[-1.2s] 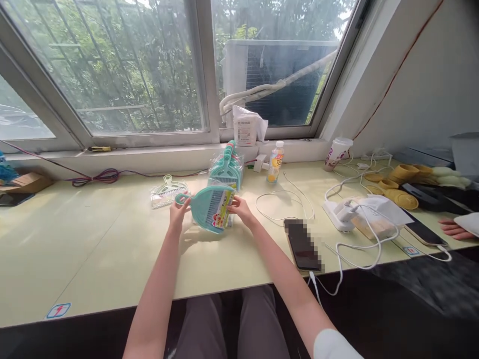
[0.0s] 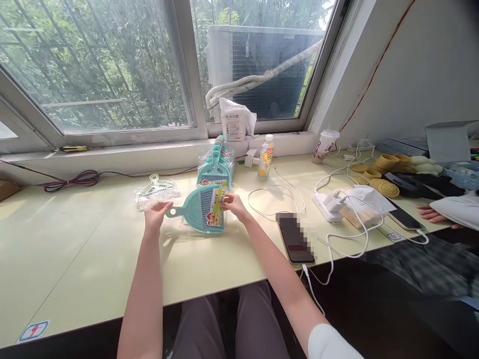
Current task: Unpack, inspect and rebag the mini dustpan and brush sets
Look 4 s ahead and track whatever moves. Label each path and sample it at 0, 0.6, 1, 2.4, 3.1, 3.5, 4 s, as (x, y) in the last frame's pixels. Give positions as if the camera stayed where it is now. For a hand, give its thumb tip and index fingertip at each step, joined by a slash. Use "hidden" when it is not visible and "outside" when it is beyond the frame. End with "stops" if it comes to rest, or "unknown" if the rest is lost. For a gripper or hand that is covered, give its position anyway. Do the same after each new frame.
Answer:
teal dustpan and brush set: (201, 208) (223, 187) (204, 195) (181, 199) (179, 199) (180, 200) (190, 205)
clear plastic bag: (178, 211) (158, 226) (152, 231) stops
yellow label card: (216, 206) (232, 193) (218, 202) (270, 203) stops
light green dustpan and brush set: hidden (198, 218) (198, 218) (195, 210) (197, 176) (202, 175) (206, 162)
left hand: (174, 203)/(169, 202) (145, 207)/(133, 208) (196, 203)/(192, 194) (167, 201)/(170, 197) (167, 201)/(168, 198) (169, 201)/(168, 198) (178, 201)/(181, 197)
right hand: (217, 203)/(217, 197) (234, 192)/(238, 189) (218, 200)/(222, 196) (218, 204)/(221, 198) (216, 191)/(213, 188) (218, 194)/(212, 188) (218, 176)/(216, 175)

